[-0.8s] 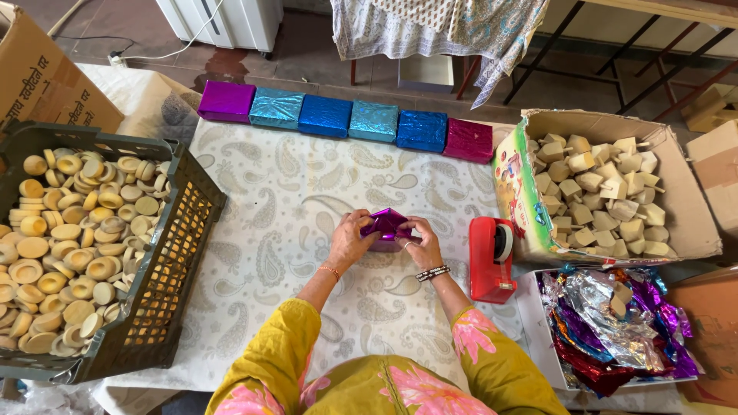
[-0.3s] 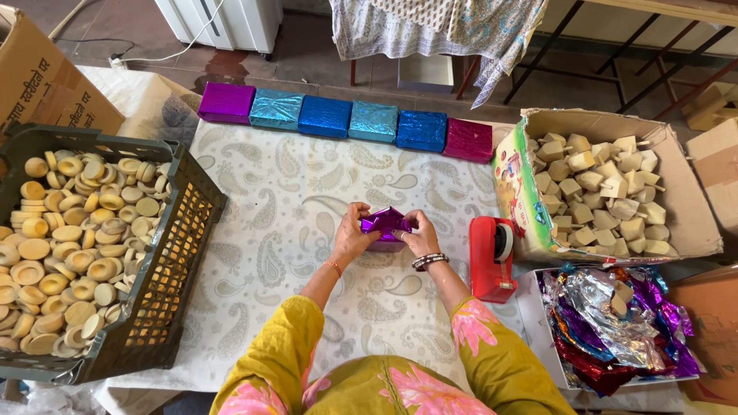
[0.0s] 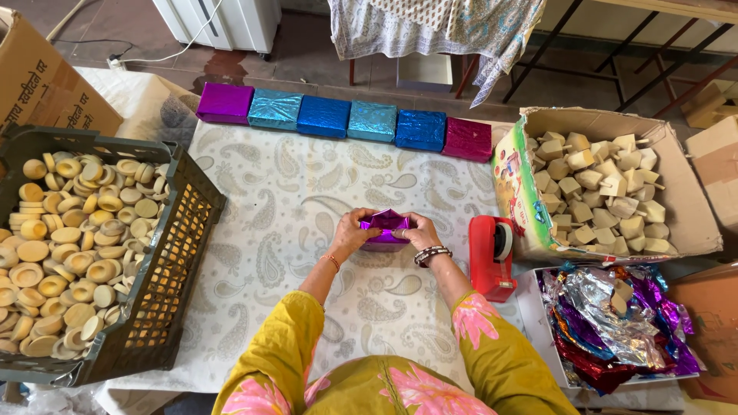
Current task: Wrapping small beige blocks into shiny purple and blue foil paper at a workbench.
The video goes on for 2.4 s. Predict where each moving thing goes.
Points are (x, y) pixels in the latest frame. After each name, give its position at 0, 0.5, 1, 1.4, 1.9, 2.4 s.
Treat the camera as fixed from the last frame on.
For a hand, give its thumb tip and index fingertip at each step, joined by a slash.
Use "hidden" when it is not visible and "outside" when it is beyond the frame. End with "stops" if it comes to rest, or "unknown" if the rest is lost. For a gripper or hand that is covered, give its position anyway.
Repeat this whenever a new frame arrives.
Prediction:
left hand: (380, 233)/(377, 213) (380, 231)/(377, 215) (380, 237)/(368, 222) (378, 241)/(376, 232) (381, 239)/(378, 232) (380, 235)/(369, 209)
right hand: (394, 232)/(396, 218) (403, 236)/(411, 222) (407, 232)/(408, 229) (399, 235)/(399, 230) (404, 233)/(401, 229) (399, 232)/(405, 214)

